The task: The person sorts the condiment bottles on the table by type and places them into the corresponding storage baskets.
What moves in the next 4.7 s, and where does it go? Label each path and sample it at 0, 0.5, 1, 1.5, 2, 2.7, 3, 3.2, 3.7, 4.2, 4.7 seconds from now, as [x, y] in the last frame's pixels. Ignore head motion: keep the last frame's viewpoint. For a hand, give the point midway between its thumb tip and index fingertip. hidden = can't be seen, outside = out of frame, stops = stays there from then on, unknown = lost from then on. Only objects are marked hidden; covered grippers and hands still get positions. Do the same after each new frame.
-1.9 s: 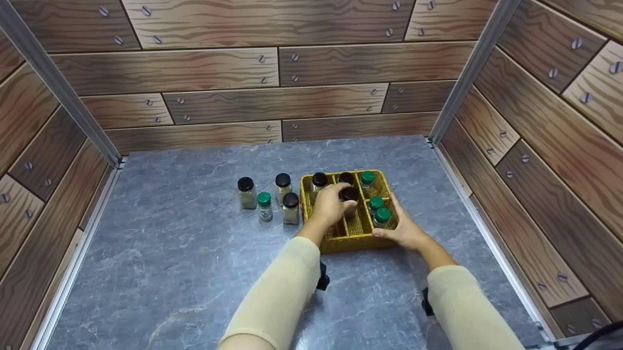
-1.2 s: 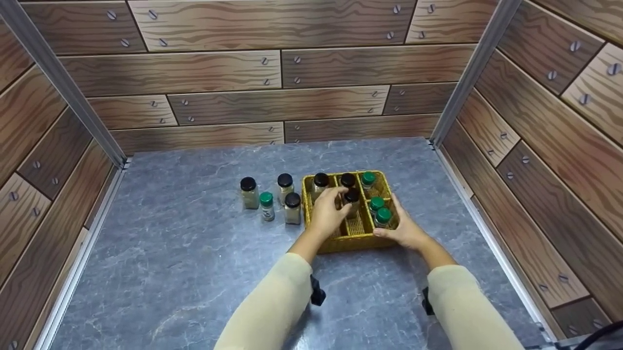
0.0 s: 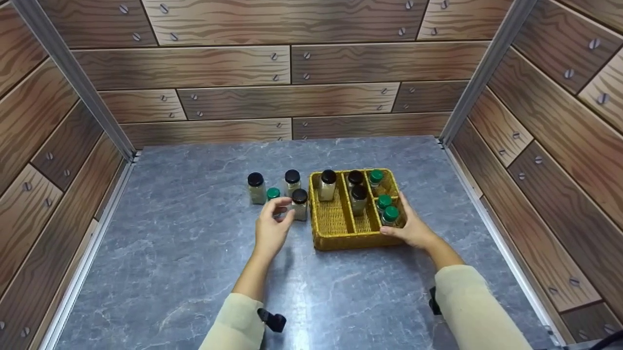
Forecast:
small green-capped spice bottle: [274, 196] [274, 196] [274, 196] [274, 196] [274, 202] [274, 202] [274, 203] [274, 203] [274, 205] [273, 188] [300, 177]
left hand: [302, 209] [283, 209] [279, 197] [286, 195] [288, 197] [288, 199] [288, 200] [288, 201] [288, 205] [287, 184] [316, 175]

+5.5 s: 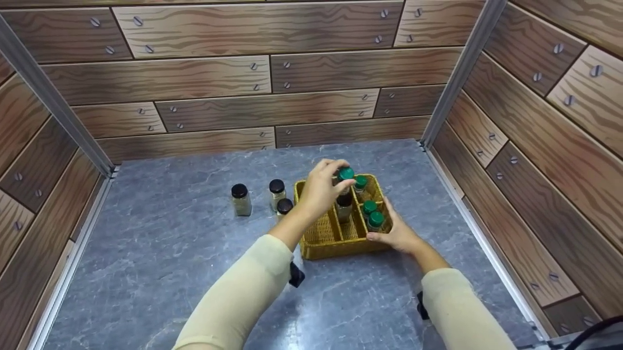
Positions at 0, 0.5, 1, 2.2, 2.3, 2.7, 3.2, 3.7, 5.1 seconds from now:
small green-capped spice bottle: [346, 181] [362, 183] [365, 184] [364, 195] stops
left hand: [360, 178] [375, 180] [381, 183] [377, 197] [377, 197] [378, 197] [372, 194] [354, 196] [285, 230]

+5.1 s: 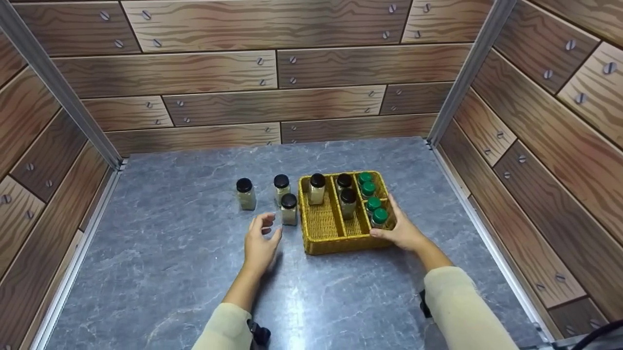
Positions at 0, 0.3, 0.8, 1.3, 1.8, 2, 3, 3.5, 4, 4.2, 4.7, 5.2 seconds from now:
black-capped jar of pale spice: [289, 209] [289, 209] [289, 209] [289, 210] [290, 211] [290, 210] [290, 213] [292, 194] [313, 196] [317, 200] [318, 208] [319, 207]
left hand: [289, 225] [292, 215] [299, 203] [302, 206] [304, 206] [304, 207] [303, 207] [308, 192] [328, 192] [333, 196] [332, 204] [333, 202]

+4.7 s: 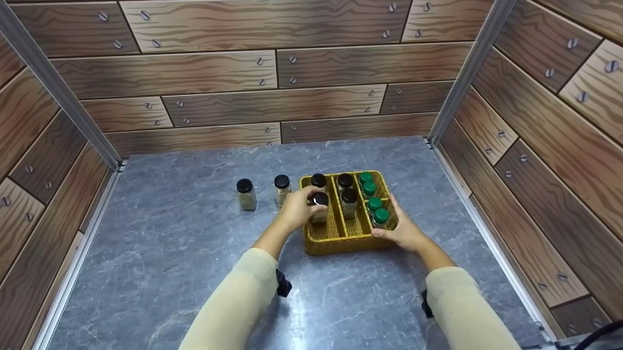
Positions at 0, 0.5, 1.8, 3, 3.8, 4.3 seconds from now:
left hand: [333, 204] [334, 203] [333, 200] [293, 200] [293, 183] [293, 183]

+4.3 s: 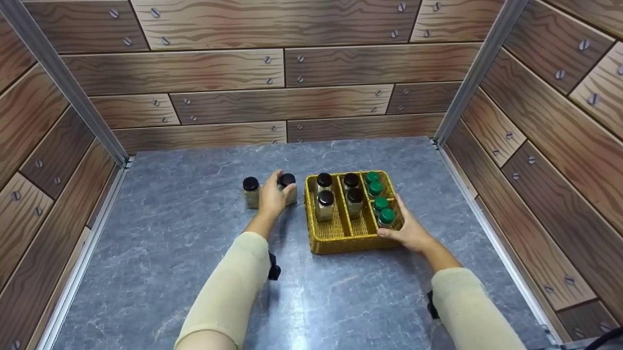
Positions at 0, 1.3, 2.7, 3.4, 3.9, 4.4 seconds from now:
black-capped jar of pale spice: [289, 189] [289, 191] [305, 212] [328, 215] [329, 220] [328, 223]
left hand: [299, 182] [301, 187] [320, 208] [343, 210] [343, 217] [342, 220]

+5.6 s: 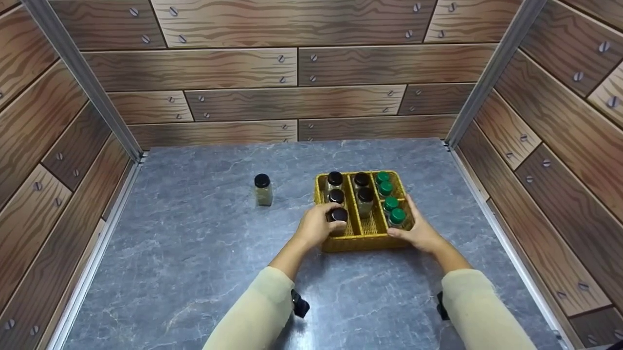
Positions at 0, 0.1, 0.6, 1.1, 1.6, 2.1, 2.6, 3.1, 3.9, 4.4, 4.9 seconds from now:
left hand: [352, 218] [351, 219] [351, 219] [350, 219] [330, 223] [290, 226] [270, 221] [265, 200] [275, 182] [276, 186] [276, 187]

